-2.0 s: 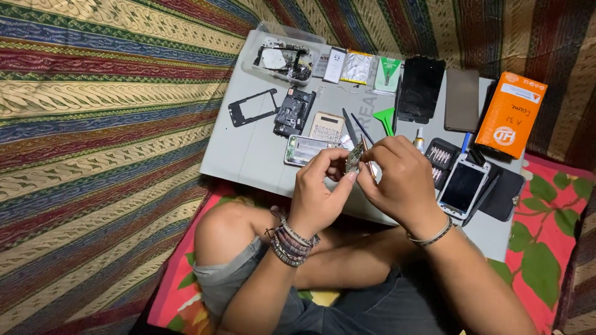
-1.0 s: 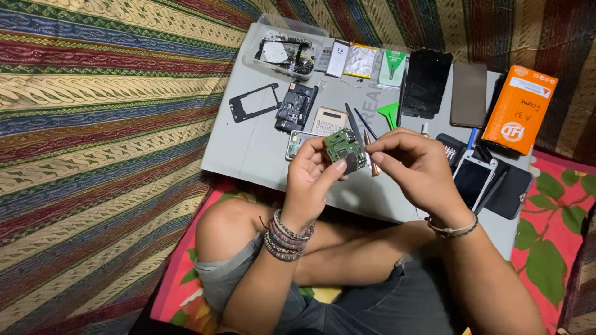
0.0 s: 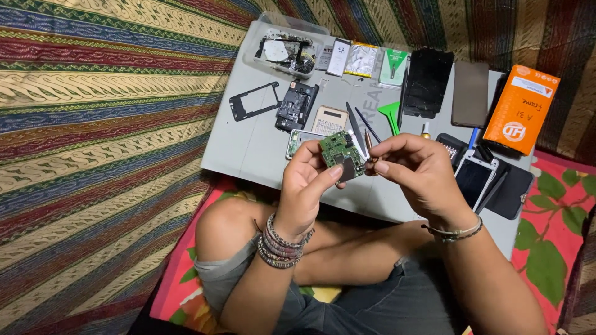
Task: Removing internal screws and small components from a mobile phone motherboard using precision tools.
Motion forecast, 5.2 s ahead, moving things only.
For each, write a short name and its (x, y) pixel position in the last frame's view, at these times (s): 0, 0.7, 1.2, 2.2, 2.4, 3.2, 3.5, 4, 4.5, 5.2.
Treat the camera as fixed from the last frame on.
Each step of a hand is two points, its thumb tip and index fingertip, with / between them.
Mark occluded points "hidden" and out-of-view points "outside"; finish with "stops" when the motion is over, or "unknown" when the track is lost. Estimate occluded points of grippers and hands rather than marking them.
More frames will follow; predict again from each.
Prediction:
tiny black phone component: (373, 160) (376, 157) (373, 159) (377, 154) (375, 158) (365, 161) (365, 160) (366, 162) (368, 164) (362, 171)
right hand: (375, 167)/(375, 152) (372, 165)/(373, 146) (375, 166)/(377, 148) (382, 156)/(376, 142) (382, 160)/(376, 144) (371, 166)/(376, 152) (369, 165)/(372, 154) (370, 163)/(389, 136) (371, 167)/(373, 156) (365, 177)/(369, 168)

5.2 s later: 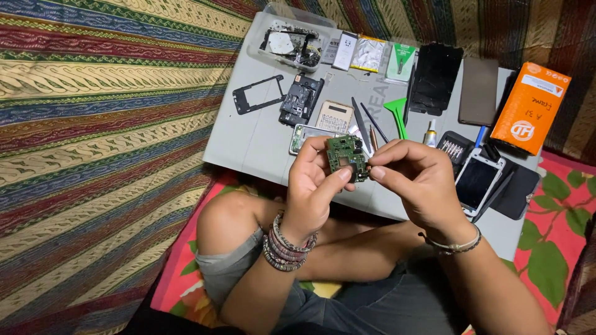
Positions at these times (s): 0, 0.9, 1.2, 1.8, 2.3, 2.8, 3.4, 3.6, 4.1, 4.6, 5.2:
left hand: (348, 169)/(340, 142) (352, 170)/(344, 148) (353, 171)/(345, 148) (352, 173)/(343, 150) (355, 178)/(348, 152) (356, 176)/(352, 151) stops
right hand: (372, 173)/(376, 163) (370, 174)/(374, 151) (370, 172)/(372, 154) (369, 179)/(373, 170) (368, 179)/(374, 168) (369, 176)/(375, 165) stops

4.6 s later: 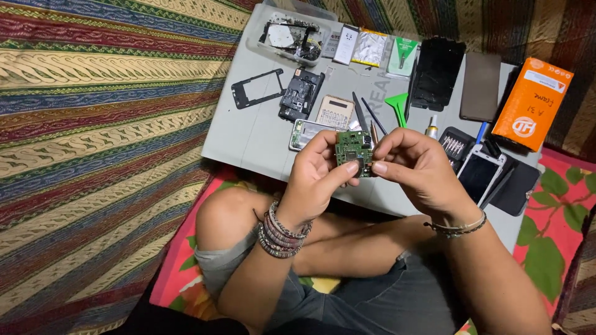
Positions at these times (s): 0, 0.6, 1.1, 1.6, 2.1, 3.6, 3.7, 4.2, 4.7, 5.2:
left hand: (359, 164)/(355, 143) (357, 164)/(353, 142) (359, 159)/(356, 140) (355, 156)/(352, 136) (360, 153)/(360, 134) (363, 161)/(365, 116) (364, 160)/(364, 116) (361, 161)/(366, 118) (359, 161)/(368, 121) (365, 163)/(371, 121)
right hand: (371, 168)/(378, 154) (373, 169)/(378, 157) (369, 162)/(376, 152) (370, 160)/(375, 148) (374, 161)/(379, 138) (376, 163)/(378, 144) stops

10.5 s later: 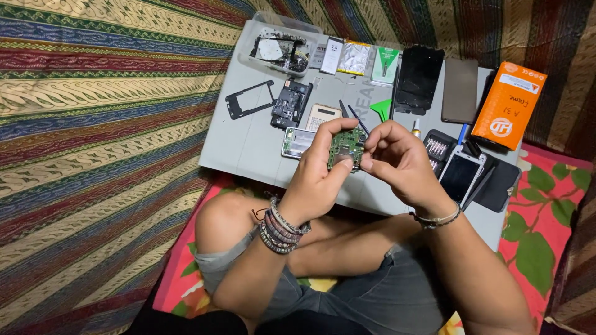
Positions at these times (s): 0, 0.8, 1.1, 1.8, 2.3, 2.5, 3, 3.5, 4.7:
tiny black phone component: (362, 159) (360, 160) (360, 157) (360, 159) (364, 160) (364, 160) (365, 159) (364, 159) (354, 147)
right hand: (361, 164)/(369, 146) (358, 165)/(370, 149) (358, 163)/(367, 146) (358, 165)/(369, 149) (365, 165)/(374, 149) (365, 165)/(374, 148) (366, 165)/(374, 151) (365, 163)/(375, 152) (360, 147)/(358, 145)

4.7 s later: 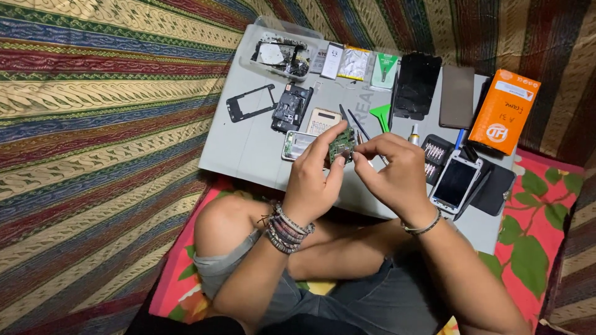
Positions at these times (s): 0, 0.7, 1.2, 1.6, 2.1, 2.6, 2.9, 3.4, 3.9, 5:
green phone motherboard: (343, 146) (358, 145) (345, 143) (342, 151) (348, 160) (351, 162) stops
tiny black phone component: (353, 154) (362, 149) (362, 149) (369, 163) (366, 177) (365, 179) (365, 179) (365, 177) (365, 178) hidden
left hand: (338, 158)/(344, 122) (345, 157)/(362, 124) (340, 155)/(345, 118) (338, 159)/(343, 120) (340, 169)/(350, 128) (341, 170)/(356, 130) (341, 171)/(356, 132) (341, 171)/(358, 134) (342, 170)/(360, 133) (342, 171)/(365, 132)
right hand: (359, 153)/(356, 152) (365, 150)/(364, 149) (366, 154)/(365, 152) (371, 167)/(379, 158) (369, 184)/(369, 134) (367, 184)/(366, 136) (366, 183)/(365, 137) (366, 179)/(364, 137) (367, 180)/(364, 138) (367, 179)/(364, 143)

